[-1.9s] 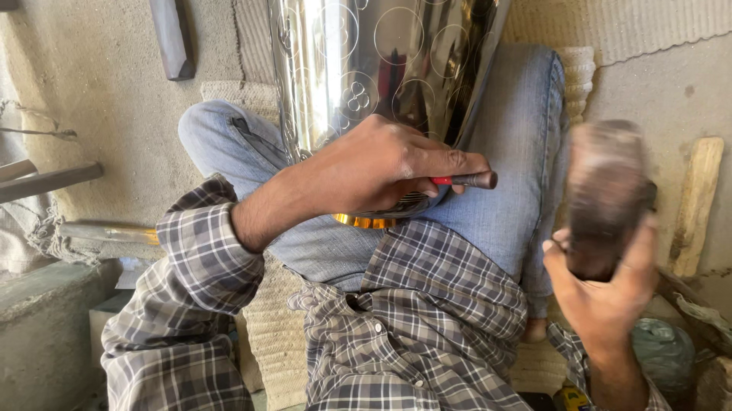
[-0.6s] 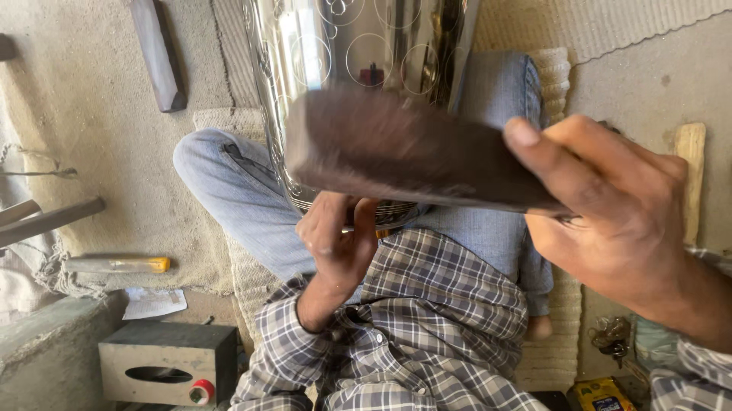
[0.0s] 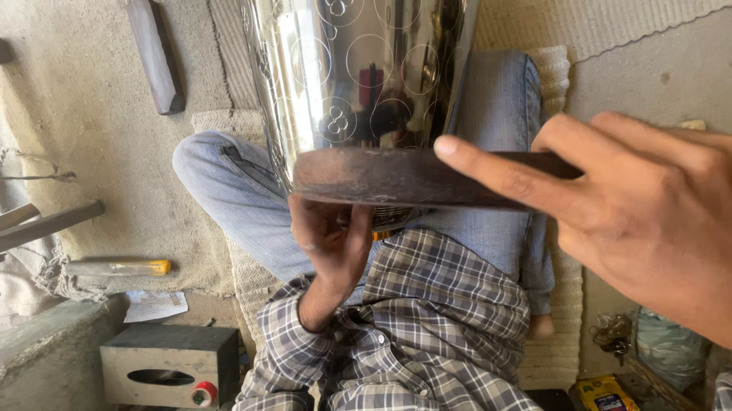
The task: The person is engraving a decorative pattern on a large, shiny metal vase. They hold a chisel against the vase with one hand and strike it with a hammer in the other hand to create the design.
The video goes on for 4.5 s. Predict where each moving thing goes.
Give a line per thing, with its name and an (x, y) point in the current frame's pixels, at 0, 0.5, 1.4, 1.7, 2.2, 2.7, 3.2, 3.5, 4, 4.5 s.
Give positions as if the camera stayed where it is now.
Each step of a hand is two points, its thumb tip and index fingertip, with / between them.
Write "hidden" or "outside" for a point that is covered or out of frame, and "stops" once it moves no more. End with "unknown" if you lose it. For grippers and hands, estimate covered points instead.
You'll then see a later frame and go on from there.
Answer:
small metal chisel with red band: hidden hidden (443, 184) (450, 197) (448, 220) (445, 185) (438, 186) (419, 193) (385, 182) (339, 158)
dark wooden mallet stick: (440, 179) (447, 171) (527, 170) (513, 206) (531, 226) (544, 202) (599, 230) (574, 228) (473, 198) (547, 112)
left hand: (364, 190)/(341, 183) (379, 179)/(360, 181) (426, 187)/(445, 170) (433, 214)/(465, 184) (425, 230)/(474, 216) (429, 193)/(473, 175) (415, 196)/(466, 184) (402, 200)/(449, 188) (373, 188)/(404, 166) (350, 167)/(346, 142)
right hand: (555, 188)/(453, 167) (554, 168)/(468, 141) (543, 213)/(576, 162) (526, 253)/(567, 199) (496, 256)/(553, 225) (504, 244)/(574, 201) (502, 248)/(605, 226) (490, 244)/(569, 225) (488, 233)/(511, 199) (522, 188)/(541, 163)

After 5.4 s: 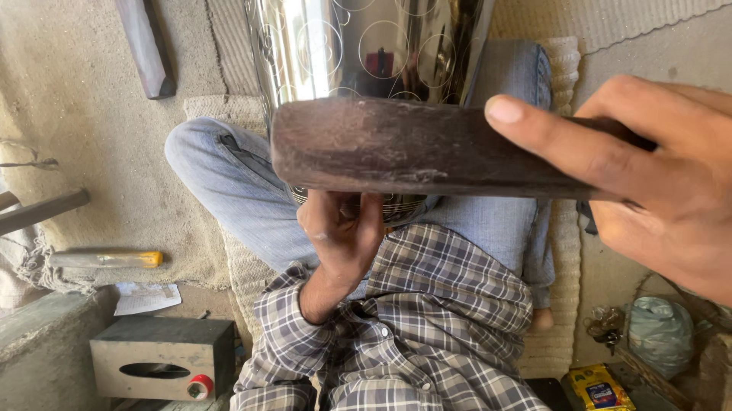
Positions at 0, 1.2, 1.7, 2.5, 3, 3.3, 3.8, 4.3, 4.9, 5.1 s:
small metal chisel with red band: (348, 209) (387, 192) (457, 153) (580, 209) (545, 225) (535, 219) (485, 212) (488, 224) (522, 248) (518, 252)
dark wooden mallet stick: (446, 151) (507, 138) (556, 95) outside (595, 226) (610, 228) (613, 211) (565, 220) (662, 244) (654, 299)
left hand: (372, 178)/(355, 175) (417, 155)/(398, 148) (461, 162)/(456, 145) (542, 211)/(595, 193) (522, 235)/(567, 216) (519, 219)/(547, 212) (492, 216)/(493, 199) (493, 223)/(497, 210) (504, 251)/(538, 237) (502, 258)/(537, 245)
right hand: (592, 167)/(491, 137) (648, 147)/(550, 116) (643, 160)/(641, 87) (643, 240)/outside (610, 258)/(658, 223) (590, 257)/(653, 228) (632, 244)/(695, 229) (620, 256)/(630, 216) (588, 278)/(649, 261) (598, 288)/(693, 286)

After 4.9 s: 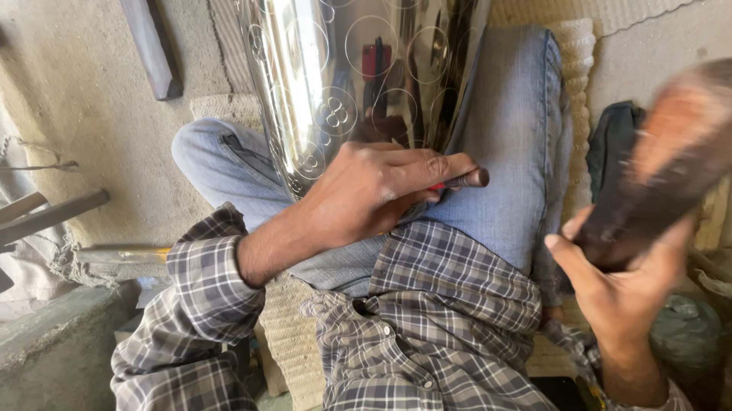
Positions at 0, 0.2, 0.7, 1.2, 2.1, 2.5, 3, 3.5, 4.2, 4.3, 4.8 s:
small metal chisel with red band: (451, 184) (447, 191) (446, 218) (443, 221) (440, 200) (444, 207) (429, 178) (384, 170) (353, 213) (355, 215) (358, 203)
dark wooden mallet stick: (661, 171) (648, 254) (570, 230) (538, 236) (551, 221) (525, 226) (546, 164) (509, 111) (415, 168) (437, 179) (473, 145)
left hand: (431, 191)/(467, 163) (430, 202)/(468, 175) (430, 218)/(471, 211) (424, 230)/(471, 214) (428, 211)/(468, 188) (425, 216)/(469, 198) (404, 179)/(436, 160) (387, 173)/(391, 157) (373, 191)/(352, 186) (374, 192)/(346, 187) (407, 324)/(422, 308)
right hand: (560, 232)/(640, 195) (573, 244)/(707, 229) (501, 251)/(555, 217) (490, 253)/(568, 221) (520, 241)/(588, 203) (525, 240)/(575, 225) (541, 205)/(569, 170) (543, 173)/(529, 114) (528, 168)/(432, 158) (541, 175)/(437, 162) (529, 163)/(517, 104)

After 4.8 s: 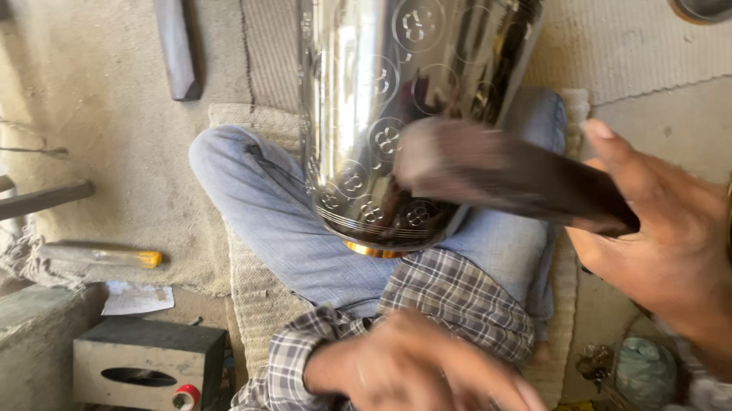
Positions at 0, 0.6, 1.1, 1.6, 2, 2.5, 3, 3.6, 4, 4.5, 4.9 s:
small metal chisel with red band: (380, 226) (395, 207) (453, 175) (459, 180) (423, 159) (382, 171) (370, 173) (456, 176) (461, 196) (445, 182) (402, 168)
dark wooden mallet stick: (515, 177) (636, 227) (636, 196) (642, 204) (566, 142) (535, 77) (502, 104) (581, 180) (584, 212) (629, 156) (530, 108)
left hand: (427, 372)/(447, 355) (402, 220)/(408, 210) (439, 183)/(481, 149) (436, 189)/(489, 157) (418, 165)/(428, 130) (398, 178)/(373, 152) (397, 179)/(363, 156) (438, 187)/(478, 160) (442, 203)/(494, 180) (431, 186)/(461, 162) (403, 174)/(407, 143)
right hand: (568, 203)/(583, 139) (528, 222)/(556, 204) (562, 247)/(642, 204) (598, 239)/(624, 219) (623, 214)/(630, 141) (636, 177)/(608, 131) (595, 171)/(550, 107) (592, 225)/(633, 170) (565, 244)/(617, 214) (566, 225)/(595, 177) (595, 188)/(574, 105)

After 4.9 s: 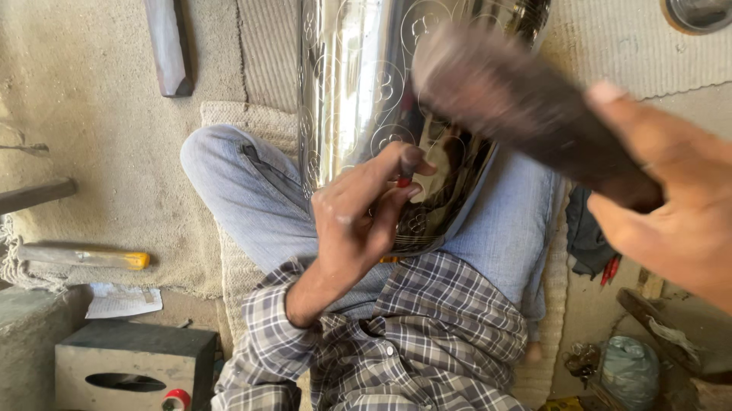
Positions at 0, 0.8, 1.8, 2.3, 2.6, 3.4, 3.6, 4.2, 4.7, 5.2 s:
small metal chisel with red band: (406, 172) (386, 175) (412, 176) (425, 173) (443, 188) (484, 244) (483, 251) (498, 208) (493, 224) (489, 232)
dark wooden mallet stick: (535, 114) (482, 122) (515, 148) (558, 152) (603, 166) (601, 278) (548, 271) (650, 308) (635, 272) (611, 278)
left hand: (406, 178)/(412, 147) (405, 184)/(374, 151) (419, 184)/(413, 138) (426, 189)/(437, 148) (435, 200)/(462, 167) (460, 251)/(519, 241) (459, 263)/(522, 258) (478, 212)/(525, 210) (462, 238)/(532, 219) (458, 243)/(522, 229)
right hand: (596, 195)/(581, 114) (598, 168)/(521, 110) (609, 190)/(561, 127) (600, 219)/(597, 140) (590, 231)/(624, 163) (550, 264)/(582, 264) (541, 268)/(584, 271) (540, 264)/(583, 263) (548, 278)/(604, 273) (557, 278)/(630, 277)

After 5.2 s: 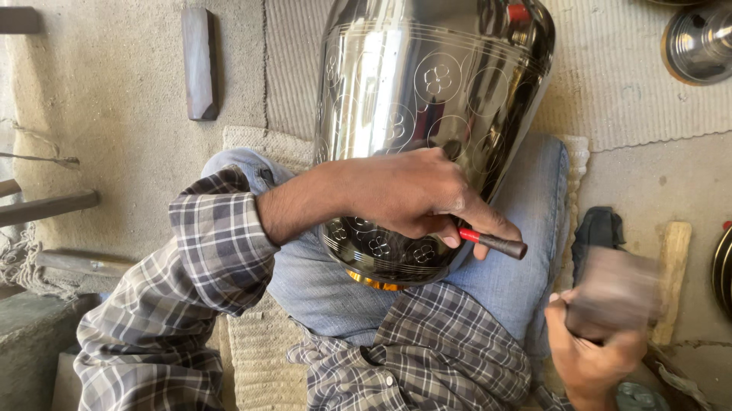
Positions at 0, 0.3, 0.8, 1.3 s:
small metal chisel with red band: (485, 240) (489, 215) (456, 133) (422, 131)
dark wooden mallet stick: (611, 297) (627, 249) outside (551, 111)
left hand: (455, 251)/(518, 237) (467, 223)/(523, 200) (447, 150)/(477, 102) (425, 144)/(423, 81)
right hand: (558, 297)/(629, 294) (564, 277)/(641, 250) (664, 201)/(687, 198) (670, 165)/(619, 59)

